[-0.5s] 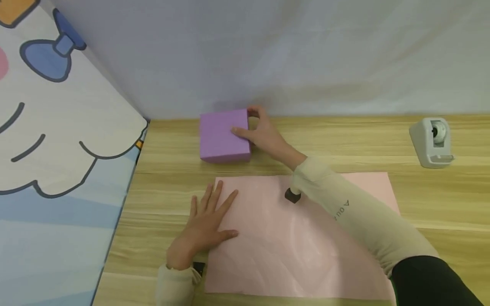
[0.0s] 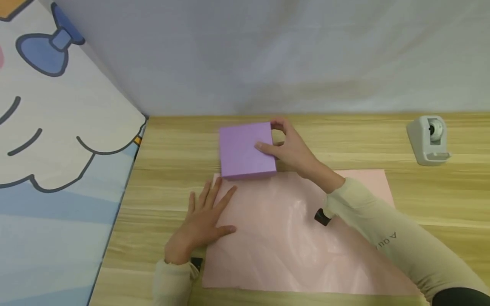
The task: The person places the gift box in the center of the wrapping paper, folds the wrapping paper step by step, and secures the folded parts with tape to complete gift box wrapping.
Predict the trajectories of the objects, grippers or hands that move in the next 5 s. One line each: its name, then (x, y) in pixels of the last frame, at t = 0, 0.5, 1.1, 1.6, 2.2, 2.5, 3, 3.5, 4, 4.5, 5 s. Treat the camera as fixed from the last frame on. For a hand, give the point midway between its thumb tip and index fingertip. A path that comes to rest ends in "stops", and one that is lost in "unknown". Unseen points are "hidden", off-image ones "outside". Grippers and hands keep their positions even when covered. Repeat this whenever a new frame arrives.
pink wrapping paper: (302, 229) (302, 229) (302, 229) (302, 229) (302, 229) (303, 222) (305, 213) (308, 211) stops
purple gift box: (247, 150) (271, 172) (293, 193) (301, 210) (302, 207) (301, 206) (301, 197) (303, 197) stops
left hand: (232, 203) (233, 203) (233, 203) (234, 202) (234, 199) (235, 196) (237, 188) (255, 190) (276, 193) (276, 196) (277, 214)
right hand: (259, 134) (282, 155) (303, 176) (310, 191) (313, 189) (312, 187) (312, 179) (314, 178) (316, 179) (319, 203) (323, 209)

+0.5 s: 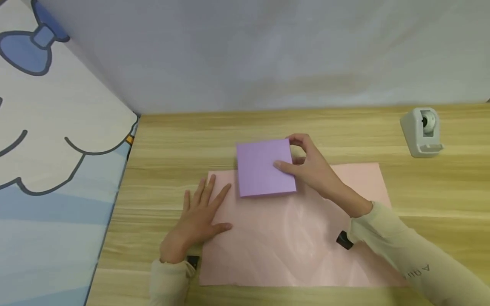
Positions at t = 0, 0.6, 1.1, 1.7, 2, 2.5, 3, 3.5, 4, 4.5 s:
pink wrapping paper: (297, 224) (297, 224) (297, 224) (297, 224) (299, 217) (301, 208) stops
purple gift box: (266, 168) (287, 190) (295, 206) (297, 203) (296, 202) (296, 193) (297, 193) stops
left hand: (228, 201) (228, 200) (229, 199) (229, 197) (230, 194) (232, 186) (249, 187) (271, 190) (270, 192) (272, 211)
right hand: (276, 152) (297, 172) (304, 187) (308, 185) (306, 182) (307, 174) (308, 174) (310, 174) (313, 198) (318, 204)

